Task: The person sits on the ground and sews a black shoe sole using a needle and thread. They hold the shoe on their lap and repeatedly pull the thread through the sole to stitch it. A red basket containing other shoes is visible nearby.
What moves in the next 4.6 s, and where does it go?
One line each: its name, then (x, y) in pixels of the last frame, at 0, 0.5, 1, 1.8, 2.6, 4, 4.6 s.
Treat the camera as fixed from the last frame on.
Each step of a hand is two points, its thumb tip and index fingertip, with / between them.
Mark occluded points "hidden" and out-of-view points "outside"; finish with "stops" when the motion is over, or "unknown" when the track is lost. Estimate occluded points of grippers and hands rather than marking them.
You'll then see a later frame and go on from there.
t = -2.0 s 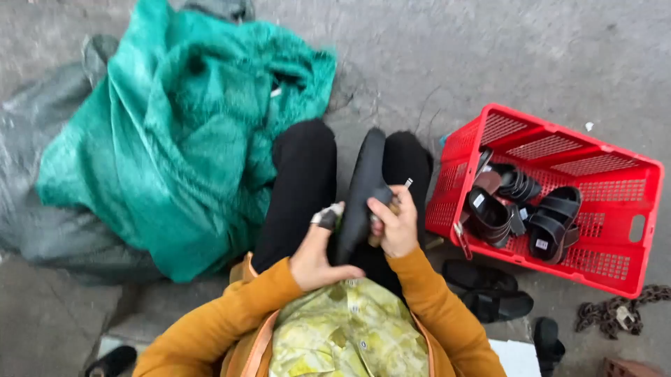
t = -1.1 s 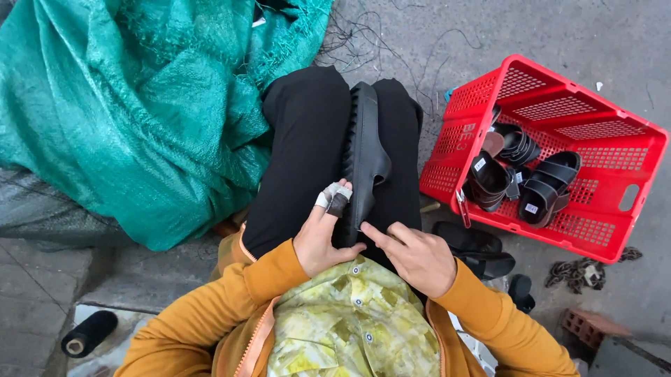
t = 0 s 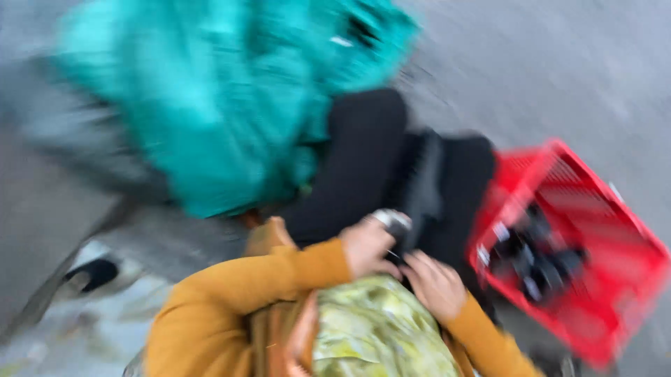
black slide sandal: (421, 191) (426, 196) (432, 199) (432, 207) (411, 220) stops
black sewing thread: hidden (104, 93) (124, 102) (59, 109) hidden (372, 199) (350, 194)
left hand: (397, 279)/(406, 223) (156, 95)/(161, 111) (152, 144)/(144, 148) (113, 145)/(100, 138) (367, 245)/(397, 230) (412, 246)/(371, 267) (290, 168)/(294, 150)
right hand: (408, 271)/(407, 258) (408, 264)/(410, 260) (417, 267)/(419, 261) (418, 276)/(419, 266) (426, 260)/(424, 242) (453, 260)/(442, 256) (462, 281)/(457, 272)

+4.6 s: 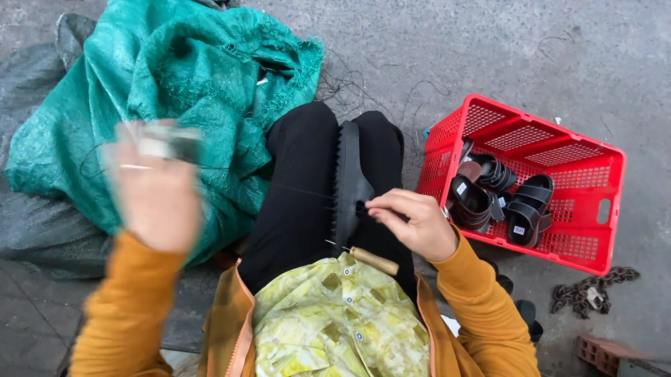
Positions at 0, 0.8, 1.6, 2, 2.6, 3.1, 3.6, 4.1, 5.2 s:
black slide sandal: (350, 188) (356, 182) (355, 180) (356, 181) (359, 182) (356, 180) (358, 179) (357, 182) (347, 173)
wooden-handled sewing awl: (369, 259) (353, 237) (388, 237) (408, 236) (381, 234) (378, 239) (369, 240) (361, 240) (377, 244)
black sewing thread: (288, 188) (179, 199) (200, 201) (192, 196) (182, 191) (182, 191) (182, 191) (180, 199) (204, 199)
left hand: (195, 172)/(193, 156) (325, 245)/(320, 252) (326, 243)/(326, 234) (327, 230)/(349, 209) (361, 250)/(349, 207) (358, 253)/(351, 212) (359, 250)/(350, 219) (355, 252)/(335, 216) (356, 251)/(350, 245)
right hand: (377, 214)/(370, 208) (355, 247)/(354, 230) (539, 200)/(537, 171) (423, 246)/(402, 222) (383, 238)/(358, 227) (375, 242)/(358, 231) (367, 247)/(356, 232) (362, 247)/(360, 231) (365, 248)/(364, 243)

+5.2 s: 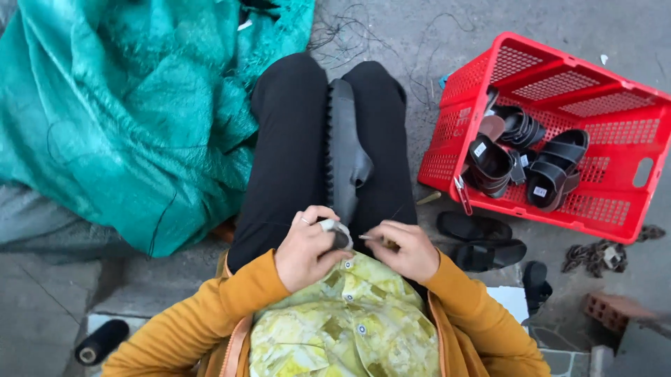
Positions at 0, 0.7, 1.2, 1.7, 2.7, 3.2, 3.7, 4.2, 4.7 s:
black slide sandal: (345, 159) (343, 161) (345, 162) (351, 169) (352, 168) (347, 165) (351, 172) (351, 170) (345, 169)
wooden-handled sewing awl: (380, 242) hidden hidden (384, 257) (381, 237) (369, 238) (358, 238) (367, 237) (376, 235)
black sewing thread: (173, 194) (170, 194) (174, 189) (175, 195) (123, 189) (123, 189) (112, 197) (114, 194) (263, 235)
left hand: (355, 256)/(347, 248) (348, 247)/(353, 197) (352, 249)/(356, 204) (318, 255)/(304, 257) (351, 256)/(337, 196) (350, 255)/(340, 206) (340, 253)/(332, 239) (341, 249)/(344, 229) (363, 255)/(344, 257)
right hand: (366, 245)/(365, 240) (649, 248)/(611, 236) (403, 276)/(396, 268) (368, 262)/(363, 238) (379, 243)/(351, 230) (359, 248)/(346, 234) (360, 248)/(359, 233) (399, 260)/(373, 237) (381, 242)/(375, 233)

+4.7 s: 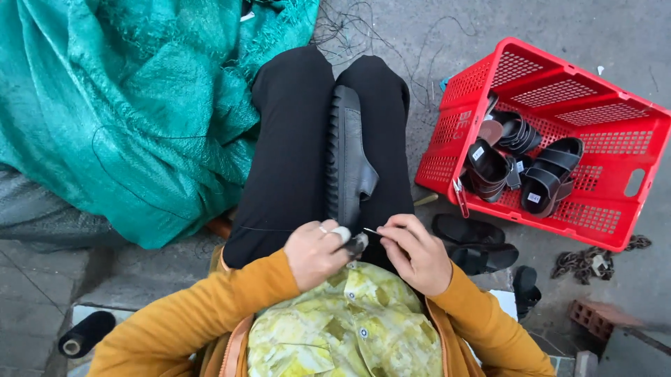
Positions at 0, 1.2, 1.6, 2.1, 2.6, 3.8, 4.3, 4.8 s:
wooden-handled sewing awl: (377, 234) (379, 263) (383, 239) (367, 236) (351, 232) hidden (378, 260) (385, 239)
black sewing thread: (262, 230) (152, 194) (132, 176) (285, 173) (122, 177) (134, 184) (333, 208) (132, 188)
left hand: (364, 254)/(344, 255) (332, 180)/(346, 197) (326, 224)/(329, 182) (351, 252)/(343, 203) (345, 253)/(336, 237) (340, 251)/(326, 228) (317, 140)/(328, 166) (341, 255)/(336, 209)
right hand: (383, 240)/(377, 232) (368, 272)/(360, 262) (378, 252)/(357, 230) (375, 237)/(354, 226) (358, 247)/(357, 229) (506, 240)/(503, 223) (363, 256)/(357, 250) (381, 246)/(357, 228)

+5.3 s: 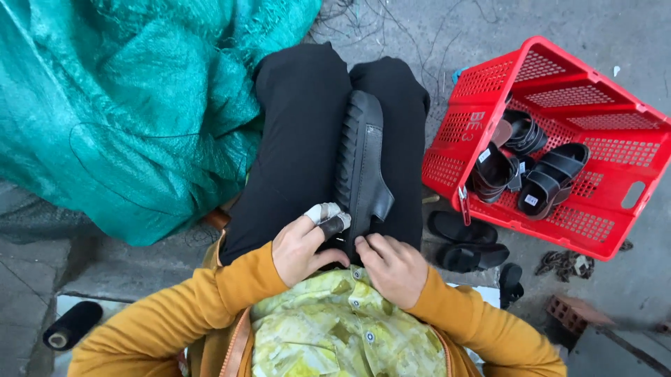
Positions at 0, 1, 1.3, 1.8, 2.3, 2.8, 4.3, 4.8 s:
wooden-handled sewing awl: (383, 250) (370, 252) (378, 257) (392, 267) (396, 266) (378, 261) hidden (605, 199)
black sewing thread: (110, 188) (117, 196) (261, 234) (114, 192) (119, 183) (106, 193) (248, 231) (260, 234)
left hand: (348, 261)/(342, 222) (349, 269)/(345, 268) (351, 272)/(339, 251) (349, 235)/(366, 243) (341, 229)/(349, 247) (306, 157)/(313, 172) (355, 257)/(365, 233) (348, 270)/(350, 253)
right hand: (371, 259)/(359, 238) (390, 263)/(378, 249) (548, 226)/(556, 209) (376, 277)/(373, 254) (382, 265)/(375, 250) (372, 264)/(366, 246) (424, 260)/(395, 239) (581, 224)/(590, 220)

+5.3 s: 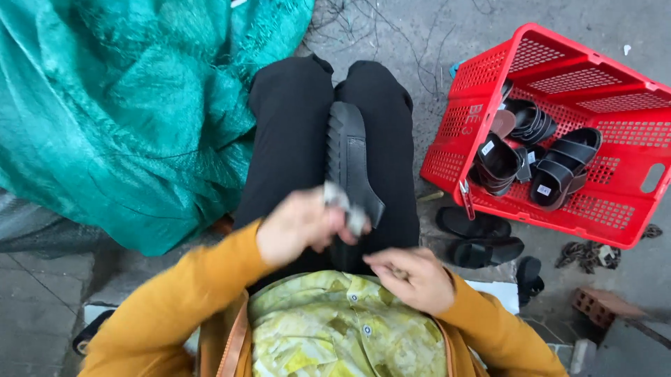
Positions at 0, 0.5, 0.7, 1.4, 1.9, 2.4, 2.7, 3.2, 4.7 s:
wooden-handled sewing awl: (396, 271) (383, 235) (378, 237) (360, 242) (364, 244) (367, 245) (370, 246) (405, 237) (383, 240)
black sewing thread: (121, 207) (118, 211) (114, 214) (139, 154) (261, 231) (266, 228) (263, 229) (261, 228) (110, 160)
left hand: (331, 199)/(340, 223) (341, 239)/(336, 193) (340, 254)/(336, 209) (327, 259)/(340, 247) (348, 255)/(357, 244) (345, 263)/(339, 265) (344, 266)/(338, 266) (332, 252)/(320, 243) (366, 146)/(371, 111)
right hand: (379, 267)/(369, 260) (383, 242)/(352, 226) (382, 248)/(358, 225) (362, 253)/(363, 235) (409, 268)/(385, 254) (537, 236)/(532, 218) (385, 256)/(375, 242) (426, 249)/(423, 212) (359, 239)/(365, 203)

